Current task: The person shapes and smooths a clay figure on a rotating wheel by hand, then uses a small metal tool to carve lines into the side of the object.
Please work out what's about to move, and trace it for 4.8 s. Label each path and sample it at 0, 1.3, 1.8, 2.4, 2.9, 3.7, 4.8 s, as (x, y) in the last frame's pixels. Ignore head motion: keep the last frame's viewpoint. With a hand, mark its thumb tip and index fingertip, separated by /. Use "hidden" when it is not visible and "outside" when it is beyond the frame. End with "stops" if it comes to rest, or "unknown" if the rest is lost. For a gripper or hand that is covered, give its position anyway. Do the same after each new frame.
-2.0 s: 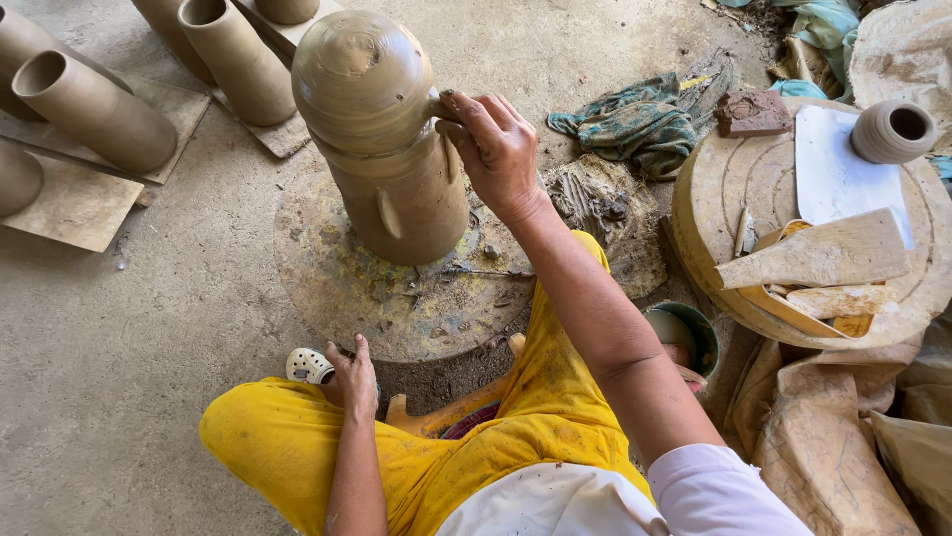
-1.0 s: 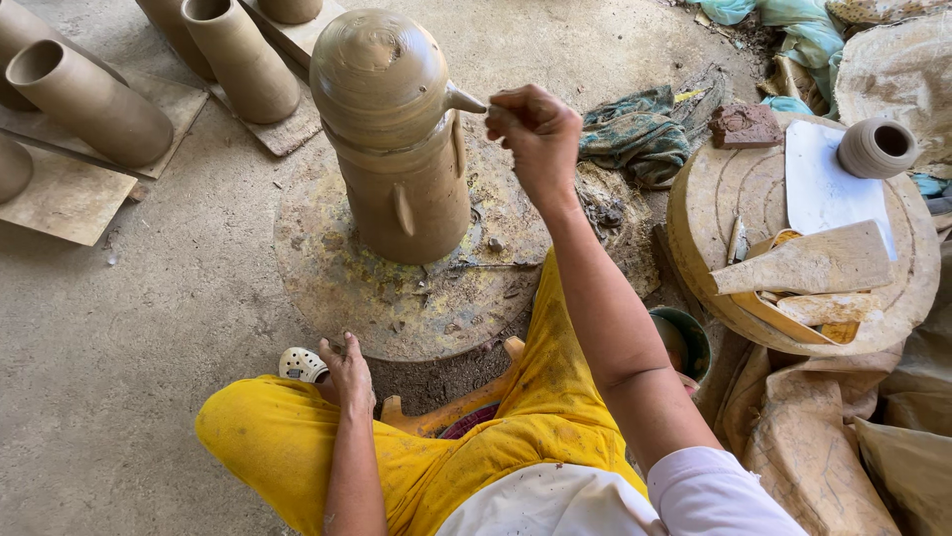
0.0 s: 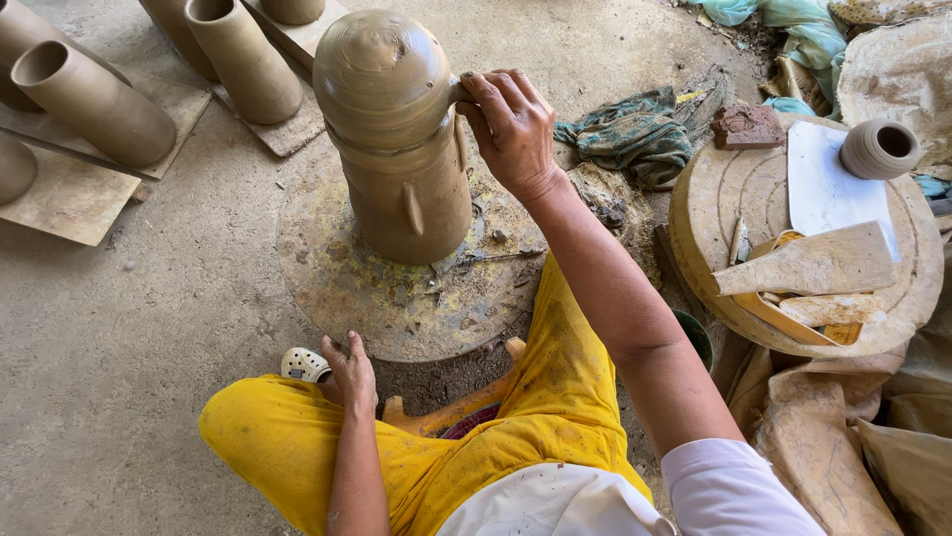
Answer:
left hand: (352, 333)/(323, 337) (351, 331)/(321, 335) (355, 330)/(321, 334) (356, 330)/(321, 335) (358, 330)/(322, 336) (361, 331)/(320, 335) (383, 343)/(363, 357)
right hand: (456, 99)/(464, 76) (518, 86)/(518, 104) (456, 127)/(444, 91) (461, 130)/(459, 84) (459, 145)/(447, 93) (468, 112)/(445, 94) (458, 139)/(447, 98)

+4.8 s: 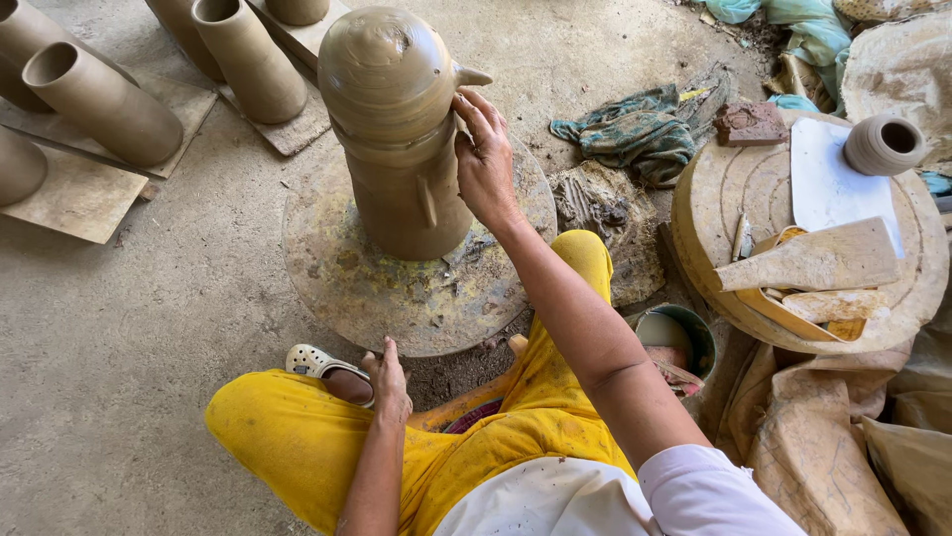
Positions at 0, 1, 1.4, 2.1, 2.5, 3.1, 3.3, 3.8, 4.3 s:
left hand: (388, 339)/(369, 353) (369, 338)/(349, 345) (369, 338)/(350, 345) (369, 340)/(350, 348) (369, 339)/(350, 350) (368, 339)/(351, 350) (363, 341)/(347, 349) (361, 341)/(359, 344) (389, 351)/(375, 360)
right hand: (462, 134)/(451, 93) (456, 148)/(447, 86) (454, 159)/(446, 91) (449, 164)/(445, 93) (448, 164)/(449, 94) (445, 163)/(445, 104) (472, 103)/(464, 72) (487, 93)/(458, 81) (464, 130)/(449, 96)

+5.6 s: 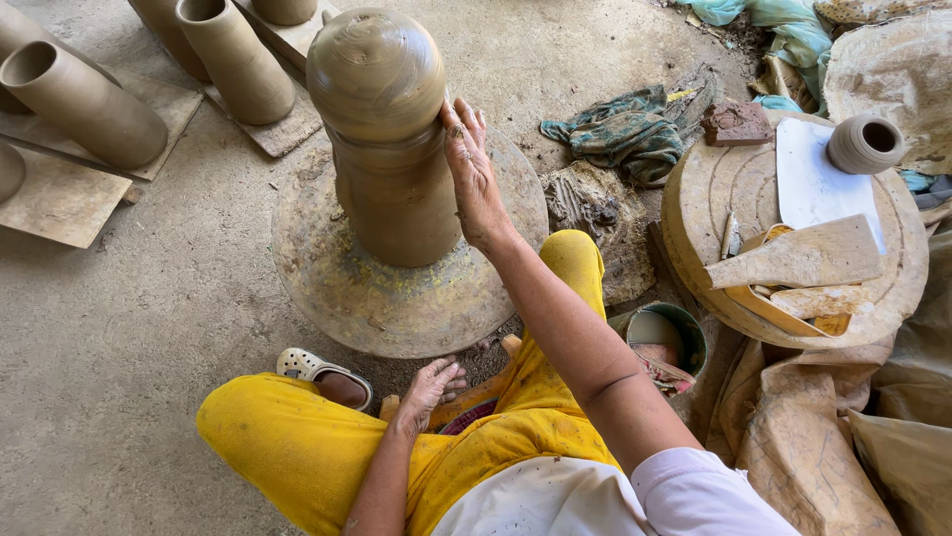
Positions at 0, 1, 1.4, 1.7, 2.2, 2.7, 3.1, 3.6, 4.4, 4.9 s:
left hand: (455, 364)/(453, 357) (409, 355)/(368, 361) (406, 355)/(363, 364) (400, 351)/(358, 352) (397, 352)/(357, 354) (397, 352)/(359, 353) (397, 351)/(361, 353) (394, 351)/(360, 353) (401, 354)/(366, 354) (402, 355)/(371, 354)
right hand: (453, 138)/(444, 102) (468, 130)/(447, 99) (479, 125)/(453, 103) (465, 132)/(443, 101) (468, 124)/(441, 99) (467, 123)/(442, 102) (467, 122)/(442, 102) (488, 110)/(469, 87) (466, 121)/(445, 98) (474, 116)/(459, 94)

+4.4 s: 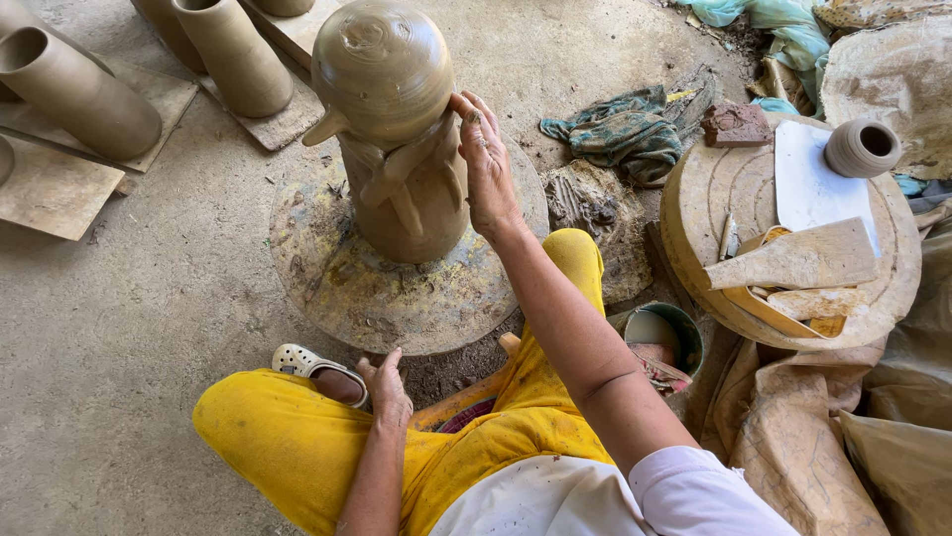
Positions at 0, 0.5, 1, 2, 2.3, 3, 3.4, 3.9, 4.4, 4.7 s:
round clay-stained pottery wheel: (408, 243) (410, 244) (411, 241) (415, 240) (413, 242) (433, 236) stops
left hand: (400, 352)/(365, 351) (400, 353)/(370, 351) (394, 353)/(367, 351) (385, 355)/(357, 355) (381, 352)/(354, 355) (346, 346)/(340, 345) (351, 348)/(339, 353) (358, 344)/(340, 359) stops
right hand: (471, 118)/(449, 94) (478, 112)/(463, 90) (462, 144)/(459, 114) (425, 204)/(417, 160) (467, 141)/(451, 103) (480, 134)/(480, 86) (405, 224)/(402, 161) (408, 166)/(454, 86) (451, 106)/(441, 73) (418, 150)/(452, 94)

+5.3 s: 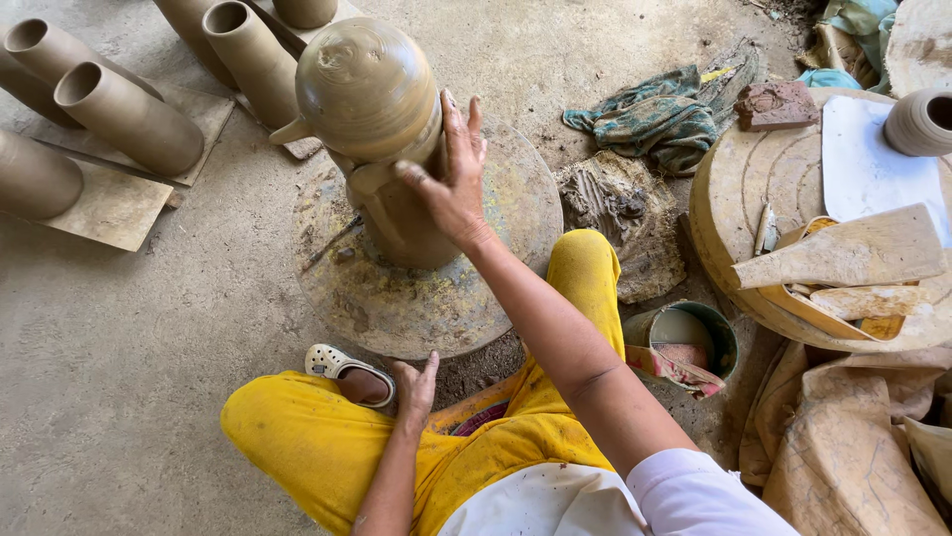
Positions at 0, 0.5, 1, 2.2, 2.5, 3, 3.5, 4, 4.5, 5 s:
left hand: (432, 349)/(397, 356) (409, 343)/(405, 351) (456, 353)/(436, 356) (419, 358)/(377, 353) (412, 358)/(358, 347) (420, 363)/(368, 348) (420, 366)/(367, 346) (424, 366)/(373, 347) (412, 357)/(357, 353) (409, 361)/(351, 346)
right hand: (403, 167)/(454, 105) (381, 203)/(399, 123) (446, 166)/(437, 154) (471, 196)/(441, 154) (478, 207)/(446, 166) (448, 167)/(482, 118) (411, 189)/(463, 118) (446, 234)/(525, 181) (494, 284)/(517, 220) (525, 271)/(509, 214)

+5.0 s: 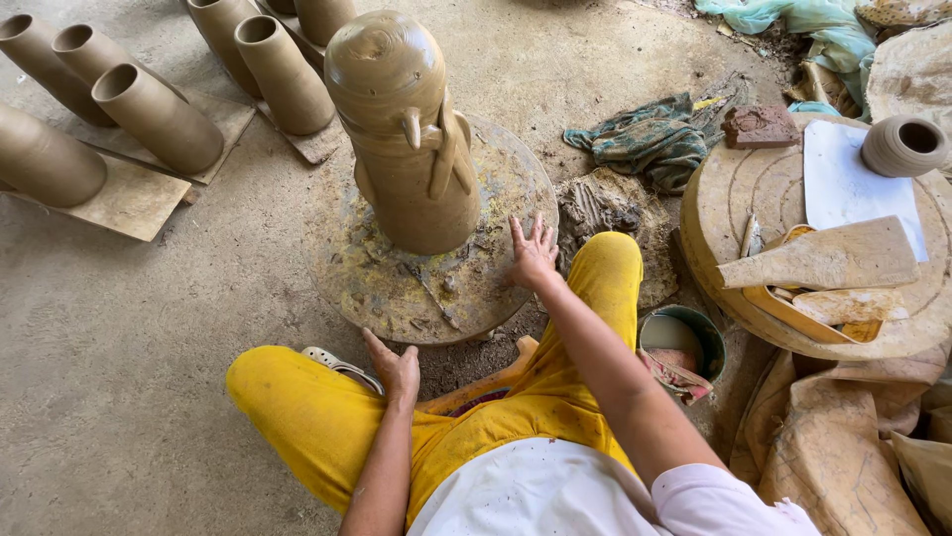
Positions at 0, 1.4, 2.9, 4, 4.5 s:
left hand: (414, 349)/(360, 332) (425, 335)/(379, 300) stops
right hand: (528, 268)/(514, 215) (417, 170)/(443, 131) (415, 156)/(435, 126) (422, 146)/(437, 136) (406, 136)/(436, 124)

